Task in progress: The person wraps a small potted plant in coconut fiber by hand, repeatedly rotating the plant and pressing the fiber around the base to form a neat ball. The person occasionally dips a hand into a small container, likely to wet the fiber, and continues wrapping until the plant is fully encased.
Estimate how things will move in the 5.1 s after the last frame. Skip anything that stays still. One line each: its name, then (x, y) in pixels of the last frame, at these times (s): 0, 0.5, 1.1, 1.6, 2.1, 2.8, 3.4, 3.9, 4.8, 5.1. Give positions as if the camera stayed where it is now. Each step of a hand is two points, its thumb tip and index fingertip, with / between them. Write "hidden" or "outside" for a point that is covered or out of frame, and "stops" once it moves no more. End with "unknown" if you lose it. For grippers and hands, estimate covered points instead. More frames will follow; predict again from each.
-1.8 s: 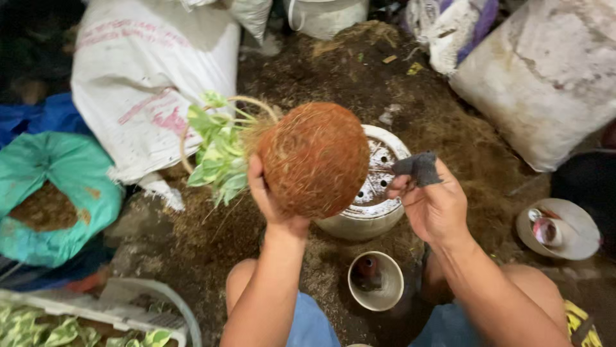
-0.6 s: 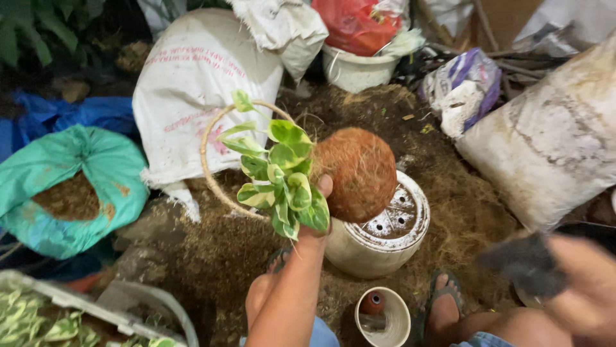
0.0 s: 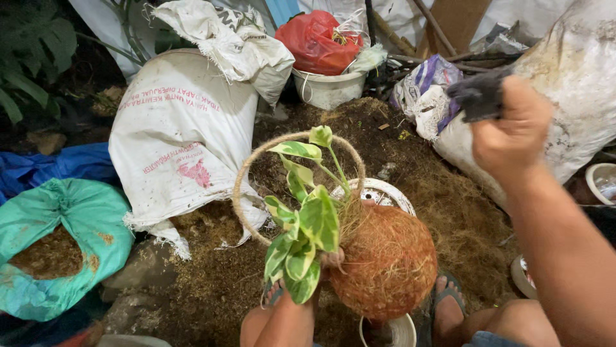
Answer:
coconut fiber ball with leafy plant and rope loop: (371, 253) (346, 213) (357, 225) (340, 202) (353, 230) (362, 217) (334, 199) (357, 217) (340, 209) (345, 215)
small dark gray cloth: (479, 95) (444, 131) (413, 161) (394, 312) (399, 228) (403, 144) (398, 264) hidden hidden (431, 255)
left hand: (317, 238)/(323, 201) (312, 214)/(337, 181) (324, 222)/(325, 194) (308, 211)/(316, 186) (308, 217)/(329, 194) (316, 221)/(333, 196) (318, 206)/(313, 192) (318, 219)/(339, 193) (314, 219)/(331, 193) (319, 230)/(327, 181)
right hand: (474, 95)/(465, 98) (363, 246)/(357, 244) (408, 166)/(402, 161) (402, 326)/(388, 306) (366, 197)/(353, 200) (398, 147)/(393, 142) (407, 281)/(386, 261) (364, 194)/(358, 194) (350, 264)/(340, 259) (431, 252)/(412, 247)

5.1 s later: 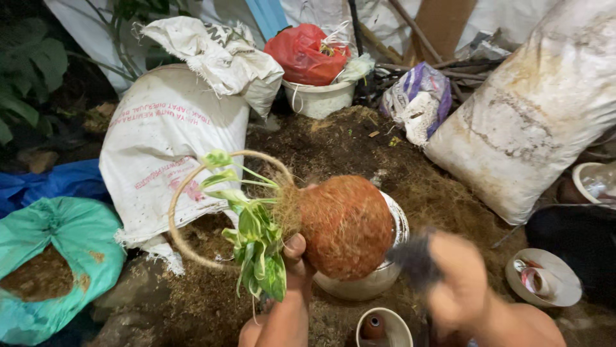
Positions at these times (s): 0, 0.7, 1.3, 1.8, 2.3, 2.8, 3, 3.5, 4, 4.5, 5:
coconut fiber ball with leafy plant and rope loop: (329, 224) (362, 226) (362, 237) (343, 221) (358, 254) (346, 251) (363, 262) (348, 250) (366, 261) (370, 275) (374, 279)
small dark gray cloth: (414, 260) (424, 210) (419, 189) (362, 315) (384, 291) (409, 262) (375, 191) (385, 343) (418, 222) (402, 217) (398, 201)
left hand: (303, 240)/(312, 191) (326, 225)/(342, 209) (344, 241)/(342, 225) (319, 226)/(316, 190) (324, 254)/(338, 228) (337, 265)/(340, 219) (345, 264)/(341, 224) (333, 252)/(327, 218) (348, 241)/(342, 210) (353, 275)/(353, 209) (348, 276)/(347, 206)
right hand: (414, 258)/(396, 253) (419, 210)/(411, 205) (417, 192)/(407, 189) (366, 324)/(356, 314) (369, 224)/(364, 213) (421, 283)/(408, 264) (374, 200)/(367, 195) (402, 346)/(399, 336) (416, 227)/(408, 222) (397, 220)/(391, 218) (388, 206)/(382, 199)

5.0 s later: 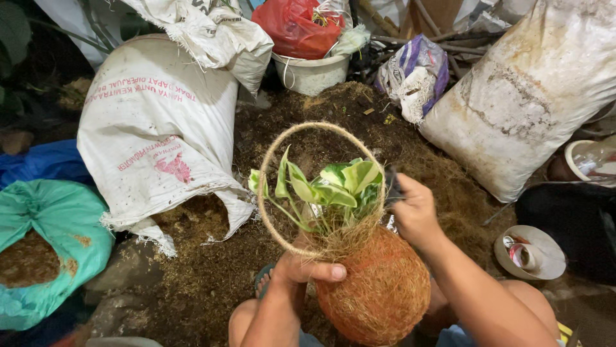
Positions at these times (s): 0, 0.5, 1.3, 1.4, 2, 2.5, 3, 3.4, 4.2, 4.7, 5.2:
coconut fiber ball with leafy plant and rope loop: (366, 270) (335, 231) (337, 232) (331, 227) (336, 231) (348, 241) (355, 236) (345, 228) (338, 214) (330, 212) (336, 221)
small dark gray cloth: (391, 187) (354, 313) (361, 326) (362, 328) (376, 260) (388, 201) (392, 233) (396, 260) (363, 308) (417, 249) (542, 226)
left hand: (339, 269)/(338, 195) (322, 241)/(311, 179) (320, 240)/(318, 178) (323, 234)/(314, 176) (322, 237)/(322, 183) (352, 241)/(345, 184) (343, 248)/(332, 183) (350, 245)/(328, 183) (347, 212)/(339, 194) (328, 202)/(316, 178) (330, 221)/(311, 176)
right hand: (381, 193)/(374, 185) (357, 317)/(345, 306) (350, 303)/(344, 299) (365, 335)/(360, 328) (343, 251)/(336, 244) (390, 209)/(379, 200) (341, 256)/(336, 247) (404, 267)/(393, 256) (368, 316)/(369, 314) (419, 262)/(407, 256) (510, 233)/(503, 231)

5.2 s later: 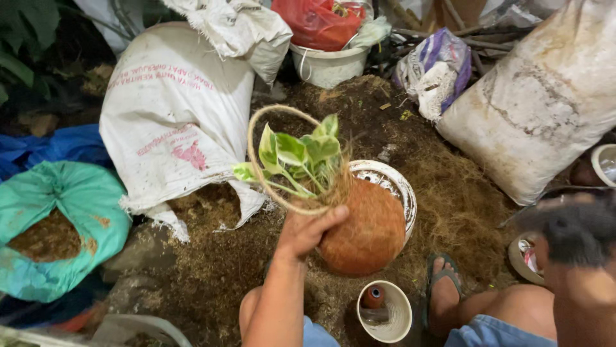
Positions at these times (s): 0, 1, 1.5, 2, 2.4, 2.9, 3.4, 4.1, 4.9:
coconut fiber ball with leafy plant and rope loop: (352, 212) (348, 219) (360, 238) (346, 224) (363, 246) (387, 229) (392, 237) (362, 210) (359, 211)
small dark gray cloth: (573, 229) (434, 192) (396, 182) (399, 186) (402, 189) (432, 180) (417, 187) (379, 307) (370, 296)
left hand: (347, 212)/(329, 166) (340, 223)/(334, 168) (352, 241)/(352, 181) (333, 227)/(328, 168) (346, 246)/(348, 178) (367, 221)/(354, 185) (362, 225)/(367, 189) (335, 198)/(337, 167) (345, 203)/(343, 169)
right hand: (536, 235)/(528, 232) (351, 280)/(342, 275) (395, 189)/(388, 187) (361, 303)/(351, 286) (397, 195)/(388, 189) (428, 185)/(423, 178) (412, 189)/(402, 178) (389, 317)/(380, 309) (375, 303)/(368, 292)

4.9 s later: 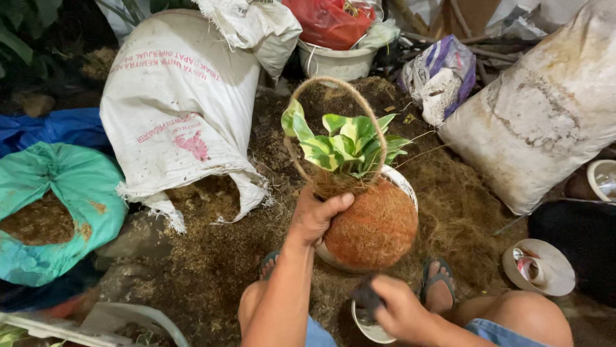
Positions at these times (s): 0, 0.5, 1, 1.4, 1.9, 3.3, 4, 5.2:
coconut fiber ball with leafy plant and rope loop: (364, 209) (388, 245) (384, 238) (385, 252) (359, 229) (358, 235) (355, 228) (356, 207)
small dark gray cloth: (368, 294) (395, 248) (430, 188) (435, 183) hidden (392, 182) (394, 231) hidden
left hand: (351, 201)/(348, 167) (364, 226)/(375, 193) (374, 230)/(361, 219) (363, 248)/(370, 206) (331, 208)/(336, 190) (340, 219)/(345, 191) (345, 222)/(343, 194) (336, 203)/(335, 176)
right hand: (372, 301)/(366, 291) (411, 194)/(402, 185) (423, 188)/(416, 180) (423, 183)/(415, 177) (360, 286)/(352, 268) (393, 187)/(383, 178) (408, 244)/(402, 228) (356, 261)/(344, 244)

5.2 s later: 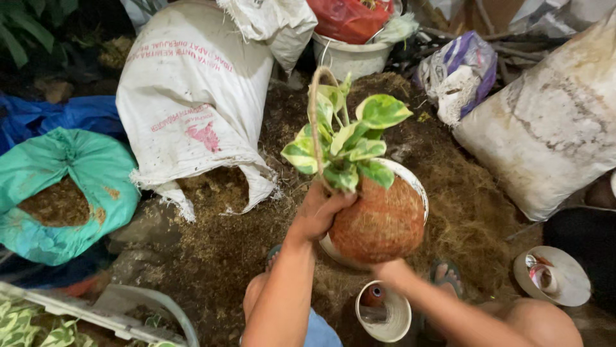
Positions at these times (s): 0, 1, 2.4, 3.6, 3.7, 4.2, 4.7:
coconut fiber ball with leafy plant and rope loop: (372, 204) (360, 207) (401, 250) (364, 215) (370, 220) (375, 227) (384, 231)
small dark gray cloth: hidden hidden (420, 189) (388, 307) (418, 288) (423, 227) (426, 177)
left hand: (351, 198)/(351, 171) (322, 199)/(329, 169) (371, 227)/(390, 201) (341, 199)/(353, 177) (347, 206)/(356, 178) (349, 212)/(369, 186) (375, 213)/(374, 176)
right hand: (366, 258)/(354, 241) (371, 260)/(362, 249) (418, 199)/(407, 184) (394, 315)/(394, 296) (428, 300)/(415, 287) (374, 276)/(364, 260) (427, 188)/(415, 176)

